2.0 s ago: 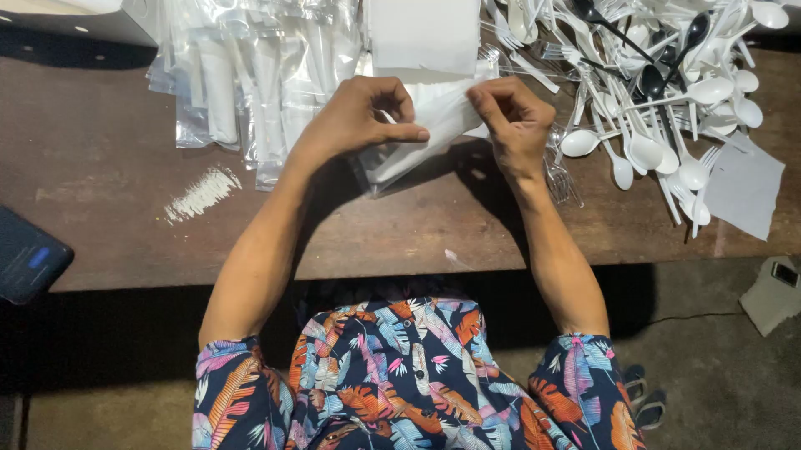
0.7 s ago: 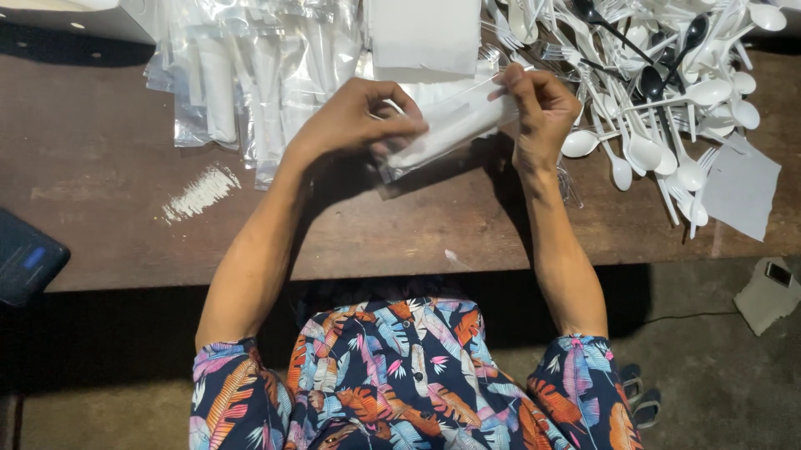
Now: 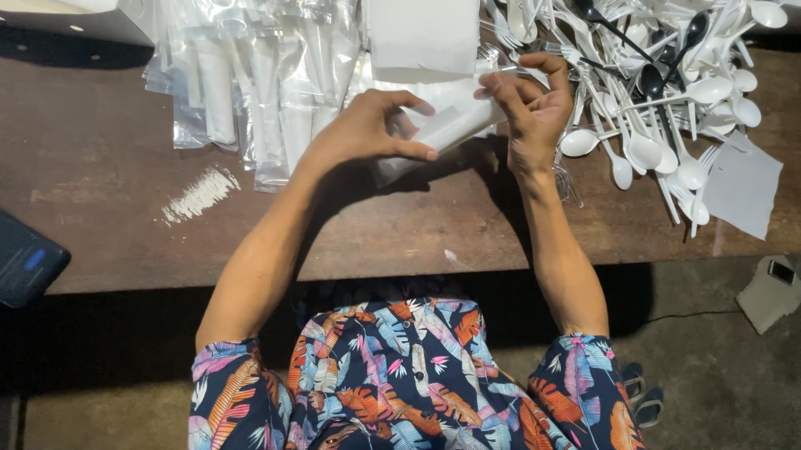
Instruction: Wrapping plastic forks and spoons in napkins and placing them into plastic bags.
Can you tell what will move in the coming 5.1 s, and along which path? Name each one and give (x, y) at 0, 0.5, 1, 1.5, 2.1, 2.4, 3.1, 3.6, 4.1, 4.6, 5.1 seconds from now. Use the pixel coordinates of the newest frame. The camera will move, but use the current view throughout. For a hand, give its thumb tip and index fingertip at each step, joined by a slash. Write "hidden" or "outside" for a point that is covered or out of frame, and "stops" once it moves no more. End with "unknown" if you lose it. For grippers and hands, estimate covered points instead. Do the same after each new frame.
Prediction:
clear plastic bag with napkin-wrapped cutlery: (448, 130) (440, 123) (437, 106) (441, 120) (430, 115) (427, 115) (418, 152) (422, 145) (440, 147) (457, 108) (455, 117)
thin paper-wrapped toothpick: hidden hidden hidden hidden (505, 97) (506, 98) (526, 95) (494, 101) (455, 106) (456, 69) (445, 83)
left hand: (431, 162)/(431, 115) (429, 146)/(422, 125) (427, 132)/(420, 120) (428, 150)/(428, 123) (419, 142)/(422, 120) (415, 144)/(418, 125) (396, 178)/(411, 159) (404, 172)/(417, 149) (436, 135)/(425, 147) (445, 110)/(446, 117) (449, 116)/(447, 117)
right hand: (485, 80)/(521, 61) (472, 91)/(509, 56) (542, 66)/(545, 58) (500, 94)/(505, 90) (521, 92)/(522, 83) (510, 95)/(519, 90) (558, 99)/(560, 87) (519, 100)/(527, 89) (479, 96)/(489, 73) (503, 48)/(513, 29) (458, 79)/(460, 59)

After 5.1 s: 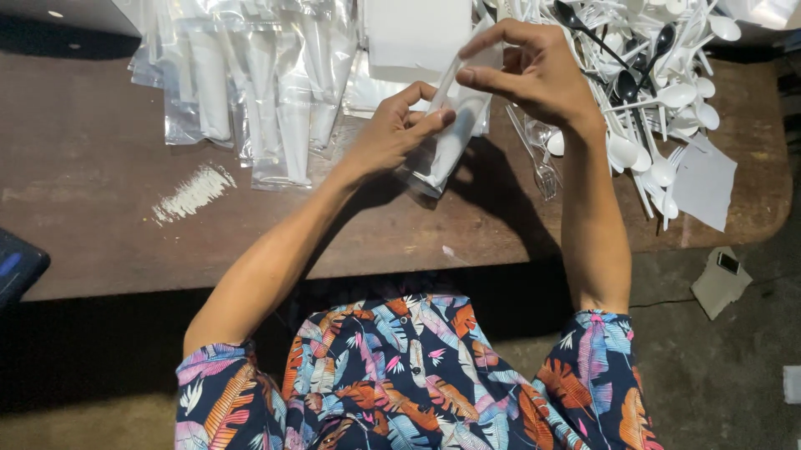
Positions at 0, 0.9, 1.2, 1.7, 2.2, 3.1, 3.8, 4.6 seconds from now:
clear plastic bag with napkin-wrapped cutlery: (456, 115) (459, 88) (466, 74) (424, 51) (306, 44) outside hidden hidden
thin paper-wrapped toothpick: (447, 81) (430, 96) (433, 99) (395, 69) hidden hidden hidden hidden
white paper napkin: (414, 34) (414, 34) (414, 34) (414, 34) (414, 34) (414, 34) (427, 3) (442, 92)
left hand: (451, 114)/(447, 114) (455, 124)/(450, 101) (454, 131)/(456, 117) (426, 98)/(420, 95) (267, 47)/(270, 47) outside (406, 73)/(417, 31) (404, 132)/(412, 127)
right hand: (461, 77)/(462, 58) (458, 53)/outside (478, 24)/outside (438, 66)/(436, 63) (311, 10)/(315, 6) outside (456, 86)/(450, 27) (479, 134)/(469, 124)

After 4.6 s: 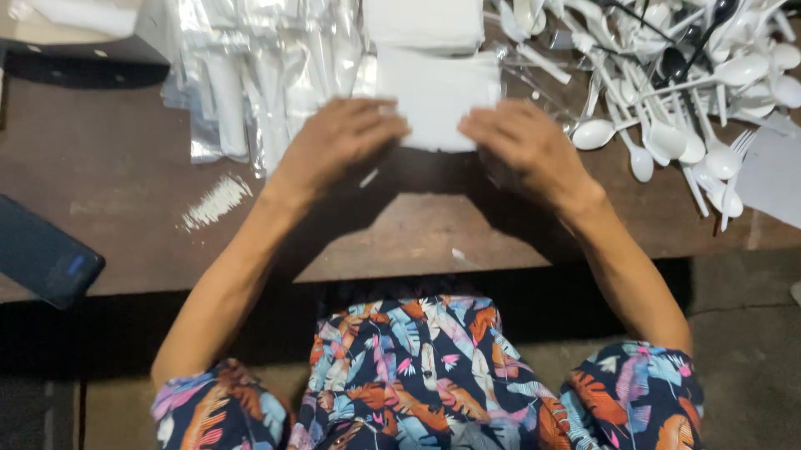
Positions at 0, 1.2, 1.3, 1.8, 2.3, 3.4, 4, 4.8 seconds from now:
white paper napkin: (436, 100) (426, 189) (427, 190) (434, 203) (427, 200) stops
left hand: (395, 144)/(403, 138) (424, 228)/(417, 154) (420, 232)/(418, 156) (432, 227)/(428, 157) (513, 78)/(506, 72) outside outside outside
right hand: (479, 140)/(467, 131) (436, 219)/(435, 157) (438, 218)/(435, 157) (454, 206)/(453, 161) (559, 51)/(566, 43) (539, 41)/(535, 41) (562, 5)/(561, 1) (524, 25)/(523, 18)

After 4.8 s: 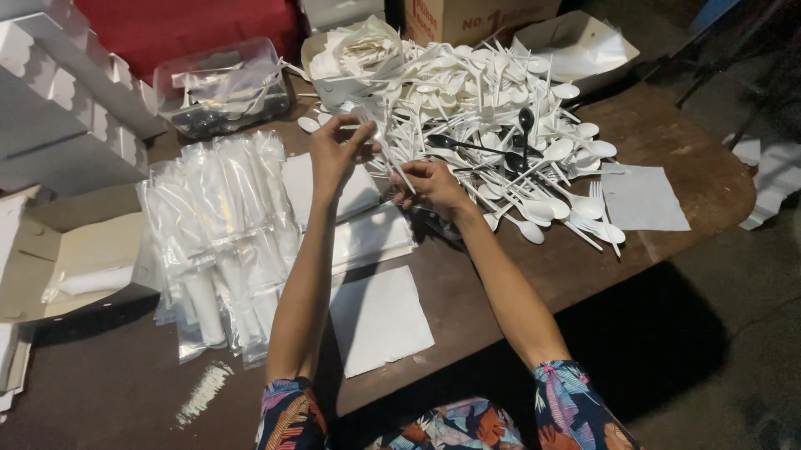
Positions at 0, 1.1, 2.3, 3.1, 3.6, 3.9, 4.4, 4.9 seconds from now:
white plastic fork: (386, 153) (314, 237) (371, 305) (348, 289) (343, 294) (351, 292) (358, 295) (360, 289)
white plastic spoon: (390, 165) (311, 235) (367, 304) (346, 287) hidden hidden hidden hidden
left hand: (374, 122)/(366, 121) (288, 220)/(283, 211) (341, 288)/(341, 290) (339, 287)/(336, 285) (339, 280)/(320, 275) (374, 306)/(358, 276) (375, 306)/(363, 286) (363, 295)/(351, 282)
right hand: (391, 177)/(391, 172) (342, 254)/(342, 251) (401, 277)/(402, 272) (383, 308)/(375, 294) (379, 325)/(368, 323) (384, 326)/(369, 323) (378, 308)/(383, 294) (368, 303)/(362, 286)

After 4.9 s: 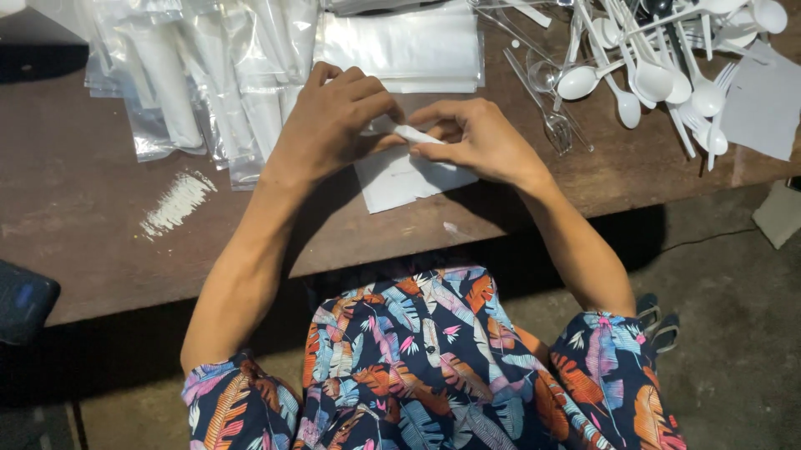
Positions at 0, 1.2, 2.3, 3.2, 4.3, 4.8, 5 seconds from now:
white paper napkin: (411, 162) (398, 130) (379, 115) (372, 86) (367, 98) (390, 78) (385, 70)
white plastic fork: (403, 131) (387, 81) (353, 63) (352, 40) (336, 82) (330, 73) (330, 73)
white plastic spoon: hidden (381, 71) (346, 57) (344, 33) (327, 77) (324, 68) (323, 68)
left hand: (405, 140)/(393, 118) (413, 104)/(394, 83) (377, 64)/(356, 78) (266, 9)/(328, 38) (366, 102)/(367, 60) (366, 73)/(354, 65) (356, 51)/(344, 75)
right hand: (412, 154)/(407, 127) (419, 119)/(417, 109) (395, 102)/(385, 95) (416, 84)/(414, 76) (411, 112)/(405, 104) stops

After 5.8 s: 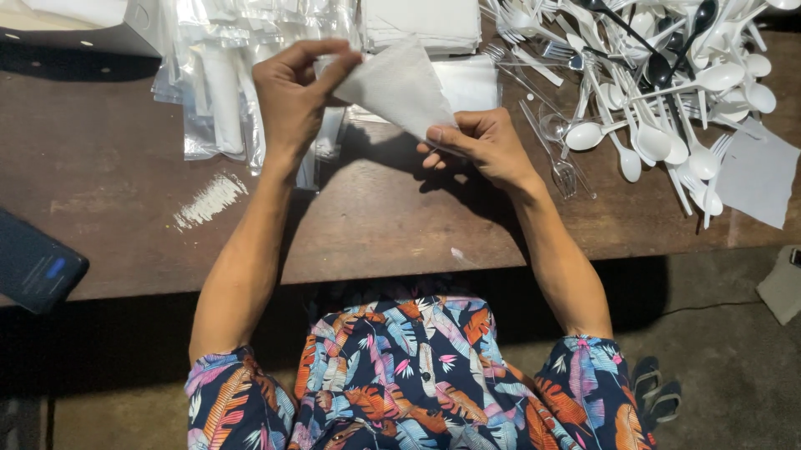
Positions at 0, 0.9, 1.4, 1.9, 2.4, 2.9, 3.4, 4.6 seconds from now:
white paper napkin: (400, 90) (399, 75) (400, 72) (388, 72) (416, 119) (417, 122) (423, 122) (374, 83)
white plastic fork: (369, 90) (364, 63) (364, 57) (351, 51) (399, 90) (402, 91) (414, 89) (350, 41)
white plastic spoon: hidden hidden (359, 51) (346, 44) (395, 81) (398, 82) (411, 79) (348, 36)
left hand: (351, 55)/(344, 49) (331, 36)/(334, 30) (387, 76)/(382, 73) (374, 71)/(368, 71) (417, 109)/(413, 97) (421, 115)/(416, 102) (419, 113)/(390, 66) (361, 52)/(375, 36)
right hand: (431, 137)/(424, 136) (425, 126)/(421, 134) (423, 126)/(418, 132) (455, 106)/(459, 95) (429, 124)/(431, 107) (424, 131)/(427, 109) (426, 132)/(430, 107) (412, 147)/(405, 131)

